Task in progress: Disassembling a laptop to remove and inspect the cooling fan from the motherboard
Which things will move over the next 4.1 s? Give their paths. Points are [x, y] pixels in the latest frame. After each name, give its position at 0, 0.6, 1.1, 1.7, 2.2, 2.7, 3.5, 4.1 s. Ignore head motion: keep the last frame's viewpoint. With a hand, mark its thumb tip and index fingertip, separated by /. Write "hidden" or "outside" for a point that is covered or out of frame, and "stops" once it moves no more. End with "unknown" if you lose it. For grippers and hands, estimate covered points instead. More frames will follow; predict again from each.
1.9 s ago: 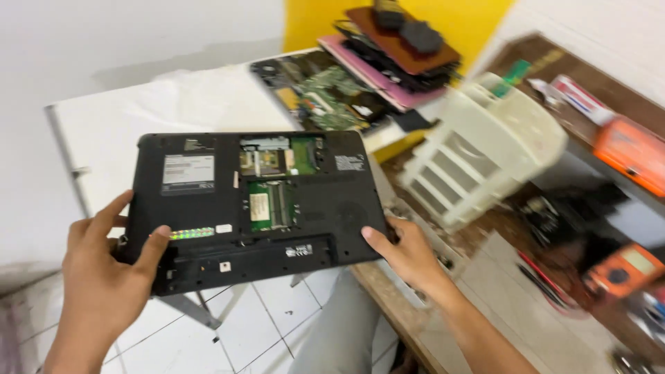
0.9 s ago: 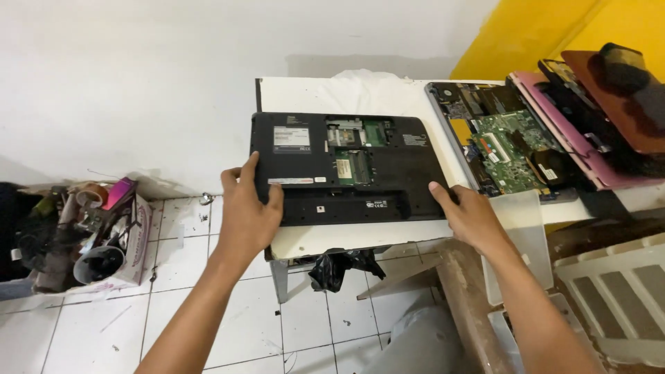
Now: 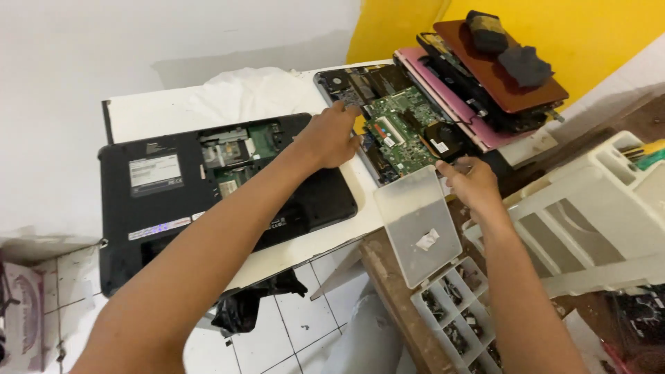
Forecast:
green motherboard with cooling fan: [409, 133] [412, 127] [419, 108] [479, 210] [536, 320] [490, 169] [484, 160] [467, 166]
left hand: [357, 142]/[358, 114] [374, 114]/[361, 106] [379, 88]/[362, 85] [414, 132]/[414, 133] [470, 230]/[481, 198] [427, 115]/[448, 102] [506, 113]/[526, 108] [520, 113]/[531, 115]
right hand: [438, 164]/[459, 165] [439, 156]/[456, 156] [451, 133]/[471, 127] [517, 253]/[540, 226] [560, 356]/[582, 323] [548, 275]/[569, 244] [602, 152]/[578, 116] [562, 152]/[555, 152]

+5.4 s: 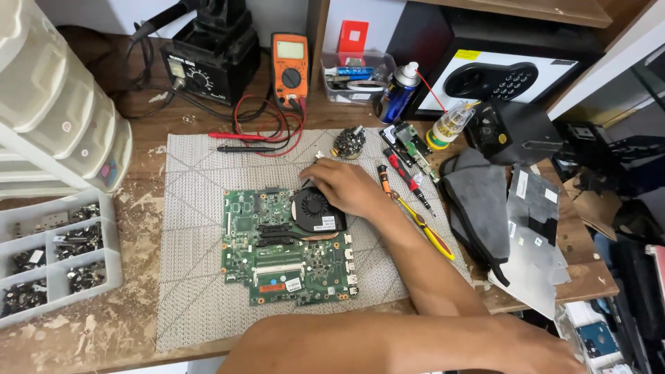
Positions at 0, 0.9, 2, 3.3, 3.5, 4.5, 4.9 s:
green motherboard with cooling fan: [289, 246] [289, 246] [289, 246] [289, 246] [289, 246] [280, 252] [277, 234]
right hand: [317, 180]/[303, 178] [317, 175]/[301, 174] [322, 171]/[315, 175] [316, 177]/[315, 178] [309, 181]/[299, 178] [314, 191]/[300, 172] [329, 194]/[330, 141]

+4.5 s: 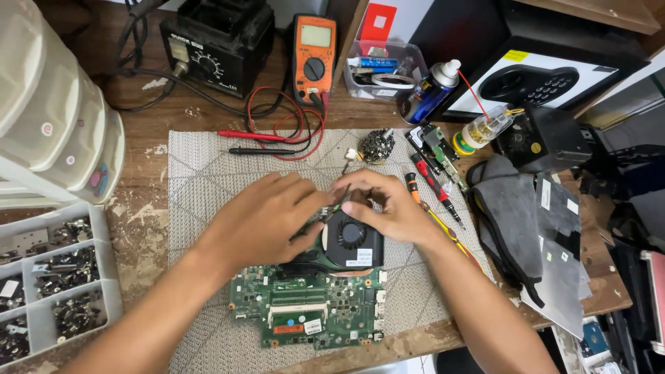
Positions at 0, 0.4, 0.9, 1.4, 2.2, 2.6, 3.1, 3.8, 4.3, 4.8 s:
green motherboard with cooling fan: [310, 278] [313, 263] [325, 264] [322, 262] [314, 254] [313, 254] [312, 261] [303, 279] stops
left hand: [321, 226]/[328, 204] [323, 208]/[323, 193] [325, 219]/[325, 203] [317, 216]/[326, 198] [307, 198]/[310, 188] [290, 197]/[305, 187] [280, 211]/[301, 195] [300, 209]/[299, 203] [308, 217]/[311, 212] [306, 215]/[310, 216]
right hand: [345, 206]/[330, 185] [370, 214]/[369, 152] [378, 233]/[352, 214] [371, 228]/[348, 211] [361, 210]/[344, 194] [354, 207]/[341, 196] [345, 203]/[343, 191] [343, 207]/[346, 202] [330, 203]/[324, 204] [323, 209]/[331, 209]

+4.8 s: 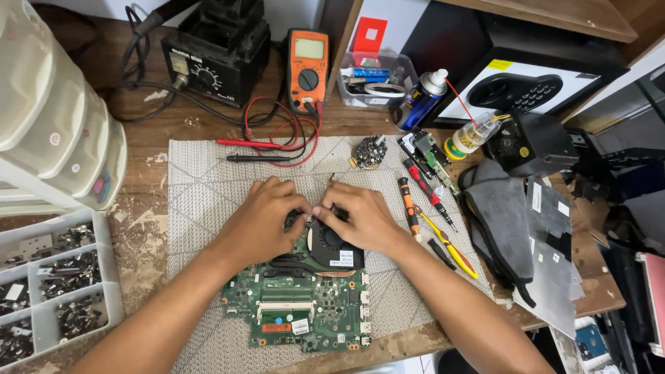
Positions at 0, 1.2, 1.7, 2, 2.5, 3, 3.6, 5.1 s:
green motherboard with cooling fan: [297, 283] [297, 283] [297, 283] [297, 283] [297, 283] [297, 283] [297, 283] [304, 270]
orange and black screwdriver: [409, 208] [409, 208] [391, 202] [366, 187] [313, 194] [333, 195] [347, 206] [327, 216]
left hand: [301, 220]/[305, 220] [323, 254]/[326, 221] [319, 273]/[321, 207] [306, 263]/[301, 216] [305, 257]/[299, 218] [291, 221]/[290, 220] [297, 226]/[297, 232] [297, 218]/[299, 211]
right hand: [318, 213]/[326, 214] [397, 219]/[401, 214] [382, 223]/[389, 215] [353, 207]/[368, 167] [327, 212]/[352, 172] [357, 207]/[397, 165] [349, 219]/[385, 174] [327, 228]/[345, 188]

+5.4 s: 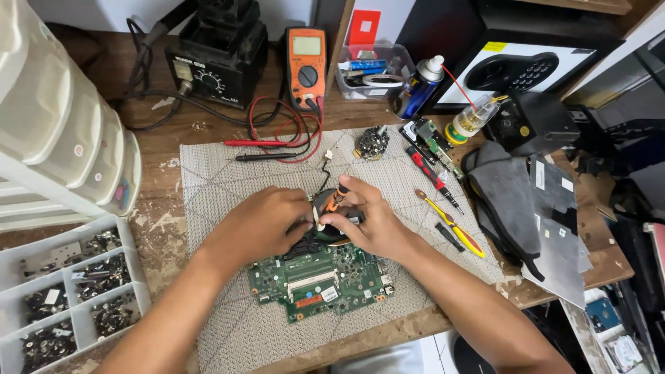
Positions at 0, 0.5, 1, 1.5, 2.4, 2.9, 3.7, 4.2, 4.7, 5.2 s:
orange and black screwdriver: [332, 204] [331, 202] [327, 208] [327, 215] [387, 203] [399, 219] [398, 227] stops
left hand: [303, 229]/[308, 225] [304, 232]/[306, 230] [303, 231]/[308, 229] [303, 234]/[303, 235] [320, 225]/[317, 223] [338, 235]/[341, 216] [340, 245]/[321, 228] [342, 238]/[329, 205] [337, 236]/[319, 211] [339, 241]/[341, 206]
right hand: [327, 218]/[339, 176] [327, 217]/[337, 176] [323, 224]/[331, 184] [323, 227]/[330, 190] [378, 201]/[370, 186] [386, 207]/[376, 193] [388, 222]/[374, 189] [387, 222]/[372, 188] [386, 221]/[370, 186] [378, 215]/[363, 195]

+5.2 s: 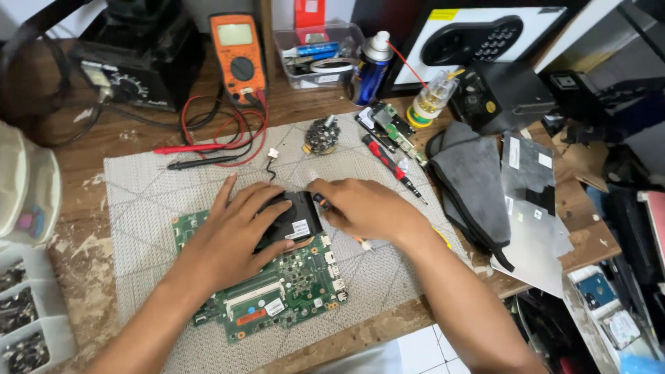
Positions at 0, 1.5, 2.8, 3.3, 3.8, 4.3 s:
yellow-handled brush: [443, 239] [358, 173] [257, 217] [269, 223] [271, 230] [271, 230]
left hand: [289, 245]/[289, 207] [307, 210]/[307, 200] [270, 244]/[271, 193] [248, 236]/[269, 194] [249, 214]/[269, 195] [257, 211]/[271, 195]
right hand: [329, 213]/[313, 193] [341, 182]/[336, 178] [295, 210]/[286, 212] [310, 219]/[300, 224] [314, 226]/[305, 231] [309, 228]/[303, 231]

